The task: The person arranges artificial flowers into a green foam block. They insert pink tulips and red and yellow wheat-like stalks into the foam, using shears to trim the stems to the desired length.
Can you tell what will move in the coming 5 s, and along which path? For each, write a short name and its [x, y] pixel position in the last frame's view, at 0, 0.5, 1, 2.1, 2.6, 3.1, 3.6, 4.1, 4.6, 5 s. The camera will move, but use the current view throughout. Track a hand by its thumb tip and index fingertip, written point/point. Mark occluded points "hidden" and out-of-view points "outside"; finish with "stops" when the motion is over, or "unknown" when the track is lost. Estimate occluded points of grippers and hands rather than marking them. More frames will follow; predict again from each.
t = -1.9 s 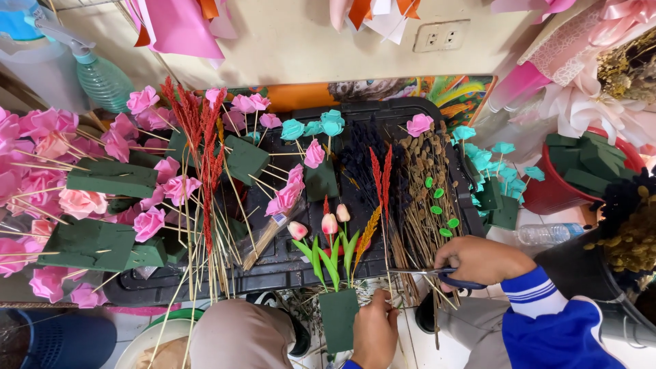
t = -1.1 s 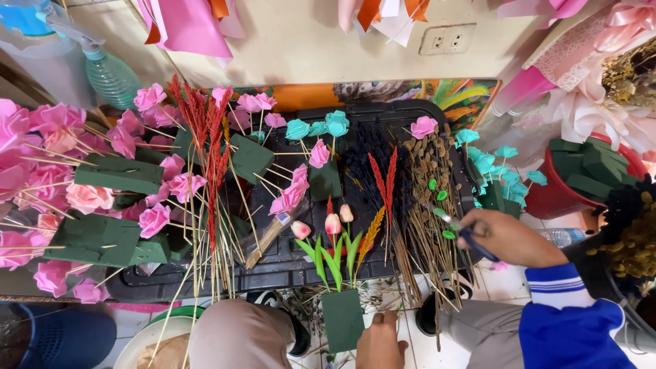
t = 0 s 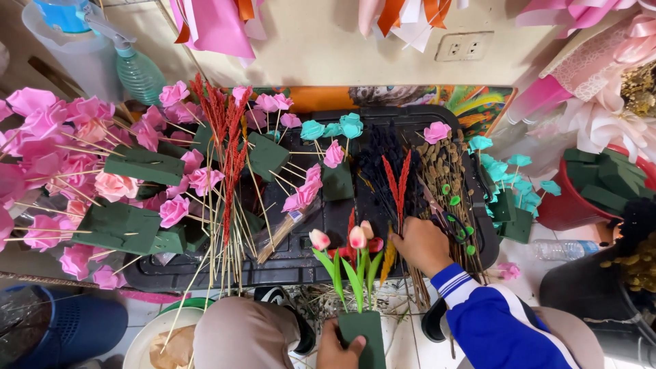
green foam block with tulips: [361, 338] [348, 338] [331, 338] [383, 254] [382, 255] [381, 255] stops
red wheat-like stalk: [392, 181] [392, 181] [396, 179] [499, 182] [488, 174] [452, 177] [441, 192] [419, 193] [396, 171] [394, 181]
right hand: [390, 235]/[408, 242] [400, 227]/[412, 231] [409, 221]/[417, 229] [425, 213]/[425, 214] [416, 212]/[416, 213] [402, 217]/[405, 222] [396, 222]/[394, 230] [388, 229]/[386, 236] [390, 226]/[390, 239] [390, 226]/[392, 235]

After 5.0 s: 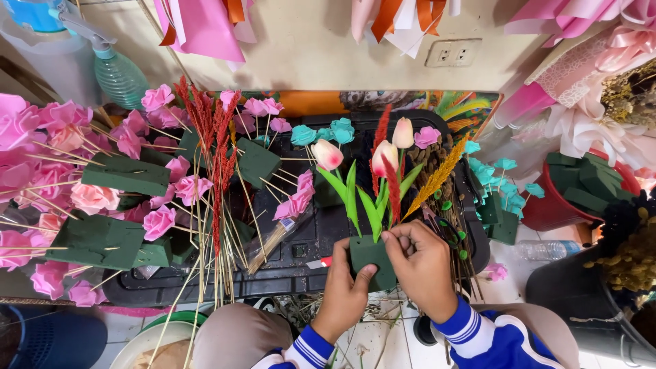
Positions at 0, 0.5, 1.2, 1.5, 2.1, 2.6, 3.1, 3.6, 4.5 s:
green foam block with tulips: [373, 262] [373, 261] [370, 261] [373, 261] [370, 262] [385, 252] [433, 212] [434, 214] [395, 229]
red wheat-like stalk: [393, 190] [439, 186] [425, 188] [427, 209] [420, 206] [436, 185] [510, 155] [496, 165] [450, 192]
red wheat-like stalk: [404, 173] [404, 173] [404, 173] [404, 173] [404, 173] [404, 173] [403, 189] [408, 187] [311, 176]
left hand: [373, 265]/[362, 244] [373, 263]/[363, 242] [371, 265]/[359, 243] [375, 264]/[365, 242] [371, 264]/[361, 242] [382, 254]/[371, 228] [400, 246]/[395, 241] [401, 247]/[399, 247] [358, 206]/[360, 209]
right hand: [388, 235]/[390, 245] [394, 232]/[391, 242] [387, 238]/[385, 247] [389, 240]/[386, 241] [387, 242]/[384, 247] [396, 252]/[388, 240] [447, 215]/[443, 198] [453, 219]/[449, 202] [414, 231]/[409, 215]

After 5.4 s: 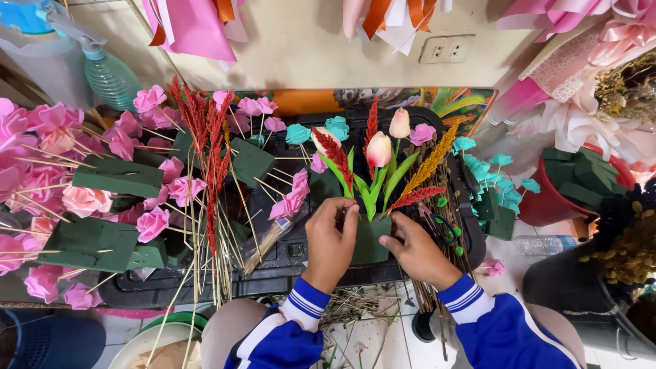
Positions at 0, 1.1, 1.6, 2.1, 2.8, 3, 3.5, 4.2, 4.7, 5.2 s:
red wheat-like stalk: [415, 197] [418, 182] [418, 186] [407, 188] [404, 188] [405, 188] [421, 182] [412, 183] [414, 178] [413, 174]
red wheat-like stalk: [336, 159] [359, 152] [350, 171] [360, 148] [346, 140] [347, 139] [361, 162] [368, 156] [346, 168] [349, 162]
left hand: [352, 207]/[352, 207] [358, 205]/[359, 206] [357, 205]/[362, 206] [356, 198]/[362, 201] [352, 198]/[357, 200] [351, 200]/[356, 201] [361, 209]/[364, 211] [364, 216]/[366, 218] [362, 212]/[362, 215] [360, 212]/[359, 215]

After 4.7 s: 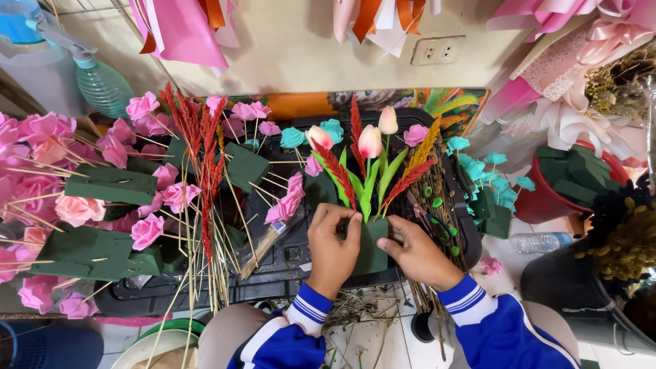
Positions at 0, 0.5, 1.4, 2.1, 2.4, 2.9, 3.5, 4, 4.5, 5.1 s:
green foam block with tulips: [368, 245] [366, 248] [366, 247] [362, 252] [366, 247] [375, 257] [375, 257] [375, 257] [369, 242] [365, 247]
red wheat-like stalk: [408, 179] [406, 176] [409, 179] [397, 173] [384, 168] [417, 179] [415, 176] [414, 174] [411, 171] [389, 177]
red wheat-like stalk: [336, 172] [340, 167] [345, 177] [341, 174] [329, 174] [358, 186] [359, 184] [359, 183] [339, 174] [329, 182]
left hand: [356, 215]/[357, 218] [354, 215]/[354, 218] [357, 218]/[354, 221] [352, 219]/[346, 215] [355, 223]/[348, 219] [372, 235]/[365, 228] [371, 236]/[365, 228] [371, 236]/[364, 228] [361, 224]/[354, 213] [350, 218]/[347, 222]
right hand: [378, 237]/[366, 226] [378, 237]/[364, 227] [378, 238]/[365, 228] [375, 243]/[361, 232] [375, 237]/[367, 225] [389, 219]/[389, 220] [388, 220]/[388, 221] [388, 219]/[387, 221] [379, 227]/[386, 203] [372, 235]/[365, 220]

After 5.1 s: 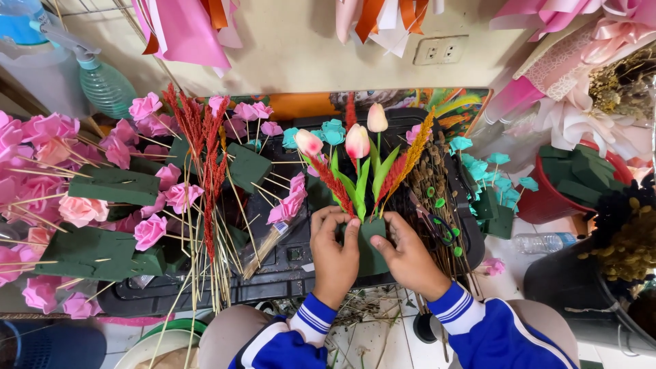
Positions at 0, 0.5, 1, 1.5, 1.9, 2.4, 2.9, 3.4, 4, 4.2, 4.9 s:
green foam block with tulips: [368, 247] [388, 212] [368, 227] [354, 230] stops
dark-handled scissors: [426, 216] [426, 216] [426, 216] [426, 216] [425, 213] [427, 217] [429, 217] [447, 228] [460, 261] [447, 259] [403, 254]
red wheat-like stalk: [392, 177] [437, 167] [407, 159] [411, 181] stops
red wheat-like stalk: [332, 182] [374, 158] [369, 163] stops
yellow wheat-like stalk: hidden hidden [221, 140] [221, 140] [221, 140] [218, 148] [245, 130] [343, 166] [346, 165] [348, 165] [360, 161]
left hand: [353, 218]/[350, 222] [343, 215]/[326, 200] [362, 255]/[347, 235] [310, 224]/[313, 221] [252, 216]/[231, 208] [243, 219]/[252, 212] [295, 251]/[301, 246] [342, 270]/[348, 272] [345, 256]/[352, 259] [346, 255]/[353, 257] [353, 260]/[360, 261]
right hand: [375, 236]/[368, 220] [398, 205]/[394, 193] [375, 217]/[382, 212] [409, 220]/[414, 227] [423, 233]/[429, 229] [432, 232]/[442, 218] [435, 230]/[442, 211] [455, 236]/[449, 217] [446, 271]/[441, 255] [429, 266]/[426, 253] [401, 264]/[395, 253]

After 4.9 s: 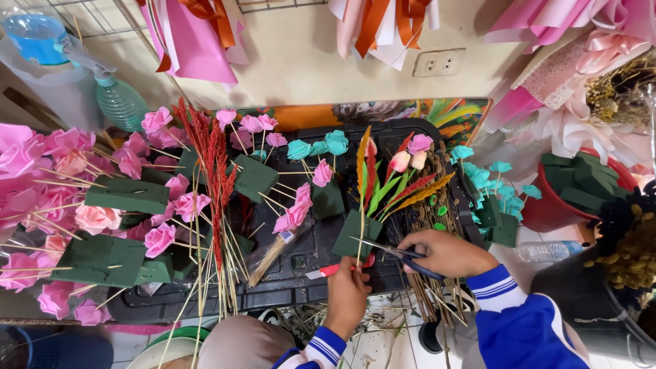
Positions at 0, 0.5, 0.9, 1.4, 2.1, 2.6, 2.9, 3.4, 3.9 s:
dark-handled scissors: [400, 254] [410, 264] [406, 290] [399, 302] [418, 255] [373, 252] [399, 259] [468, 248] [426, 239]
yellow wheat-like stalk: [362, 169] [369, 174] [337, 209] [405, 258] [275, 201] [278, 198] [260, 190] [262, 197] [274, 191]
left hand: [356, 266]/[363, 267] [369, 277]/[362, 284] [358, 262]/[363, 257] [379, 290]/[385, 295] [327, 237]/[328, 230] [334, 235]/[332, 227] [310, 228]/[309, 219] [317, 228]/[317, 218] [322, 229]/[322, 216]
right hand: [403, 269]/[398, 259] [412, 276]/[404, 270] [419, 297]/[403, 289] [416, 308]/[412, 302] [416, 276]/[415, 260] [366, 268]/[370, 249] [407, 283]/[399, 267] [469, 253]/[471, 242] [430, 246]/[438, 237]

